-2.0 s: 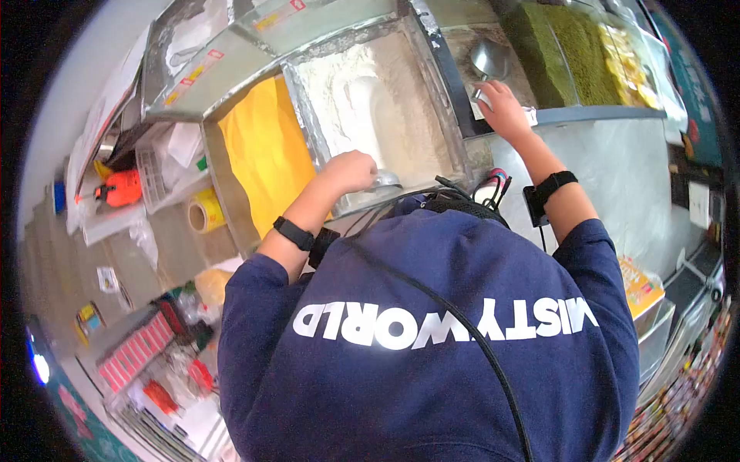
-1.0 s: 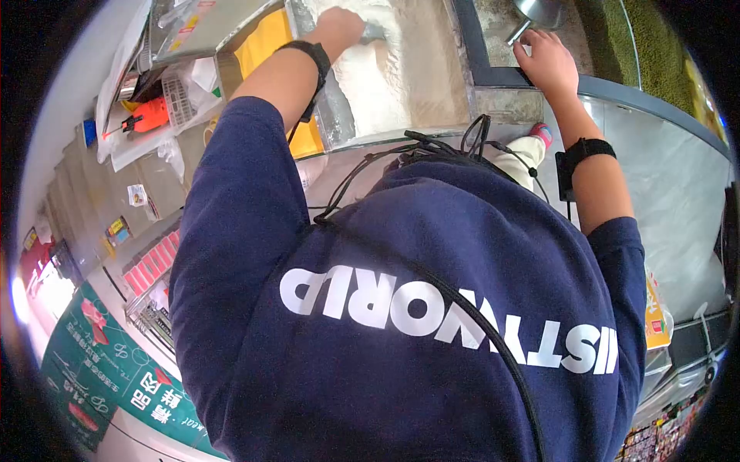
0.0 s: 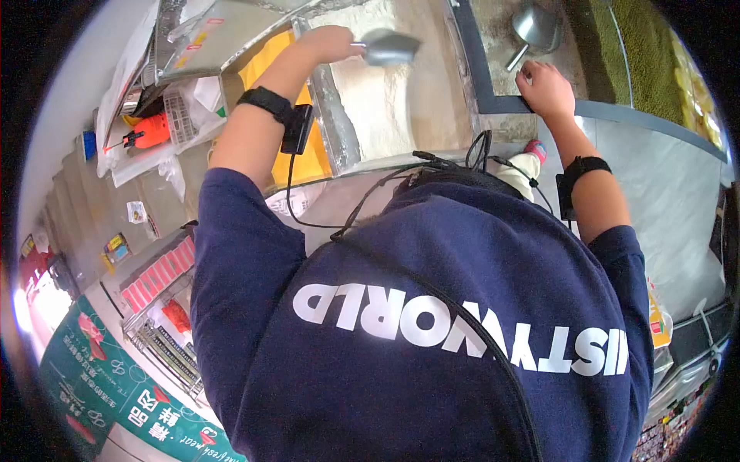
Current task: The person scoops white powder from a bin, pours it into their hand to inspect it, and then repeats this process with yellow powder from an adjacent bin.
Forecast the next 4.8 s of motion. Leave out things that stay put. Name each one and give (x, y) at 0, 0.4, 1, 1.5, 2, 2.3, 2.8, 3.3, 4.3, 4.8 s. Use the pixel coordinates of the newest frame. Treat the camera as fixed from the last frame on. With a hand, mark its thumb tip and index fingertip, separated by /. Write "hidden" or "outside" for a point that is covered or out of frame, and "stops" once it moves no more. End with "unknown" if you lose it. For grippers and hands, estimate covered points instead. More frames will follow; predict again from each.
metal scoop: (388, 47) (388, 30) (393, 117) (372, 28) (391, 98) (366, 72) (385, 70) (378, 112) (371, 114) (378, 18)
left hand: (359, 53)/(346, 48) (388, 51)/(391, 66) (389, 123)/(379, 139) (373, 43)/(376, 57) (386, 112)/(384, 125) (354, 85)/(351, 103) (382, 84)/(384, 98) (369, 120)/(363, 137) (363, 125)/(361, 142) (372, 33)/(371, 33)

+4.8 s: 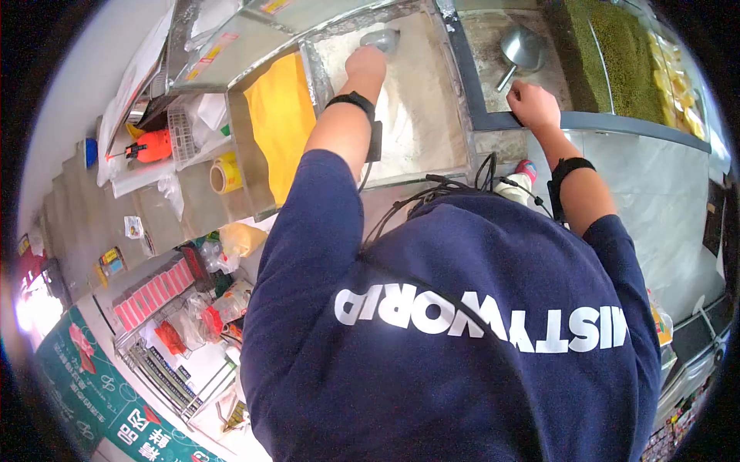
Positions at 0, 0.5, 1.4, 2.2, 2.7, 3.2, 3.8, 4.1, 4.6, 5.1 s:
metal scoop: (380, 43) (394, 73) (409, 144) (419, 154) (417, 157) (410, 159) (402, 164) stops
left hand: (375, 58)/(373, 58) (375, 86)/(378, 86) (388, 157)/(387, 153) (392, 170)/(396, 169) (388, 177)/(387, 177) (384, 177)/(384, 177) (383, 176)/(380, 178) (383, 180)/(379, 180) (377, 181)/(375, 181) (371, 178)/(371, 177)

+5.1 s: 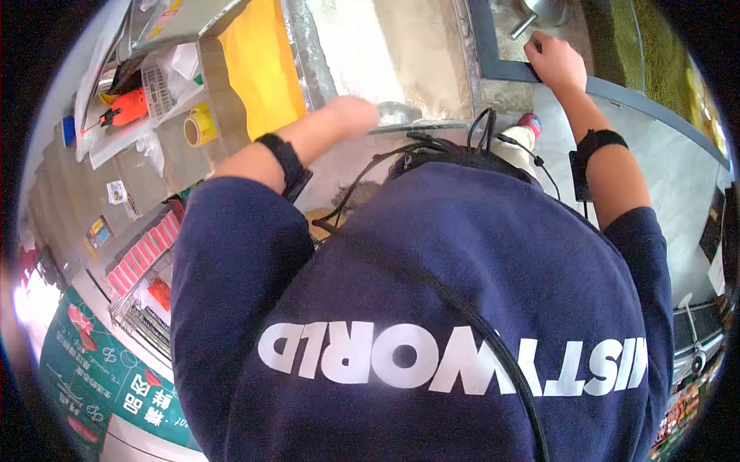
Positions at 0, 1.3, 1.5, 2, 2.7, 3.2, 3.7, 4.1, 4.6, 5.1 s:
metal scoop: (393, 113) (374, 109) (377, 103) (375, 63) (317, 6) (321, 16) outside (357, 23) (366, 64) (371, 91)
left hand: (355, 125)/(355, 124) (322, 115)/(333, 111) (331, 123)/(335, 116) (365, 121)/(361, 116) (312, 65)/(296, 62) (310, 50)/(298, 47) (325, 3)/(324, 6) (333, 30)/(333, 32) (333, 80)/(339, 77) (339, 104)/(343, 102)

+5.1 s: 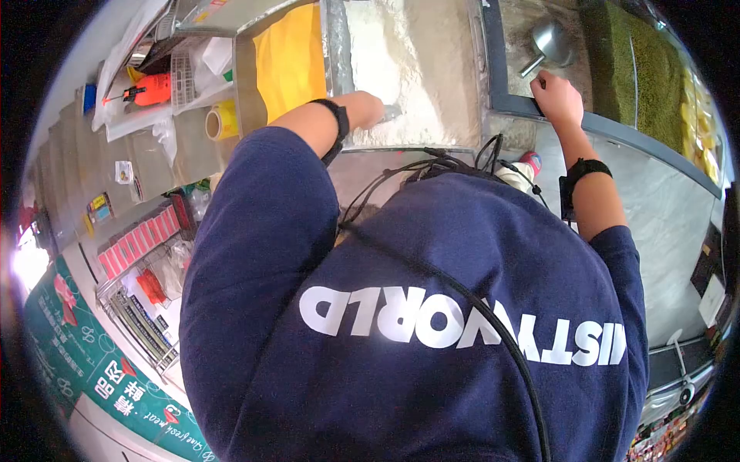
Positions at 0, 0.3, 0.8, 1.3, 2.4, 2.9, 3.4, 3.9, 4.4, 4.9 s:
metal scoop: (391, 112) (388, 118) (387, 124) (385, 129) (387, 133) (386, 132) (390, 131) stops
left hand: (361, 120)/(364, 118) (357, 127)/(359, 127) (353, 135)/(355, 134) (353, 151)/(356, 149) (353, 147)/(356, 147) (350, 147)/(354, 145) (356, 148)/(359, 146) stops

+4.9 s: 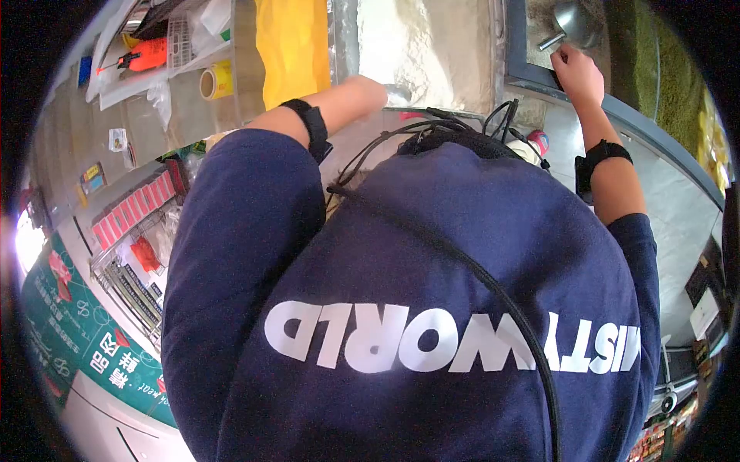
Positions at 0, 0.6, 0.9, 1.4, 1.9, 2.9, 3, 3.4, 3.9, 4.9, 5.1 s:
metal scoop: (397, 95) (395, 94) (392, 94) (386, 88) (387, 77) (400, 51) (400, 39) (386, 21) (374, 24) (380, 27) (382, 27)
left hand: (361, 111)/(364, 105) (356, 108)/(360, 105) (351, 109)/(353, 101) (344, 77)/(349, 79) (341, 51)/(349, 56) (382, 114)/(380, 102) (387, 107)/(385, 95) (397, 80)/(390, 69) (404, 76)/(390, 69) (412, 74)/(403, 69) (412, 80)/(402, 73)
right hand: (554, 53)/(560, 54) (554, 53)/(560, 54) (556, 54)/(562, 56) (556, 55)/(560, 57) (555, 56)/(561, 61) (550, 51)/(558, 32) (520, 28)/outside outside outside outside (368, 1)/outside

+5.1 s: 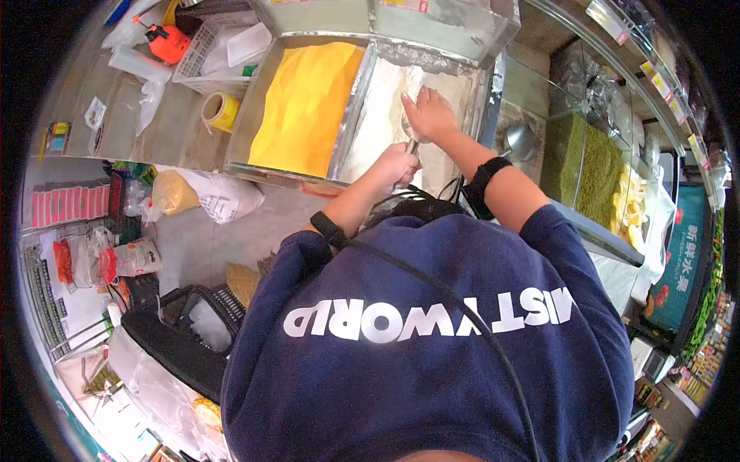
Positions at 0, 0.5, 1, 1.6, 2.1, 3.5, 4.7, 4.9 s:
metal scoop: (413, 122) (410, 111) (417, 108) (417, 105) (418, 105) (412, 104) (427, 77) (436, 76)
left hand: (420, 167)/(414, 160) (405, 163)/(401, 154) (410, 160)/(406, 151) (411, 160)/(406, 148) (412, 161)/(407, 150) (413, 151)/(407, 143) (411, 115)/(405, 110) (427, 109)/(417, 107)
right hand: (405, 98)/(426, 89) (436, 77)/(431, 81) (419, 87)/(410, 90) (420, 87)/(411, 92) (425, 87)/(414, 91) (408, 72)/(428, 62) (456, 60)/(429, 55) (462, 66)/(435, 58)

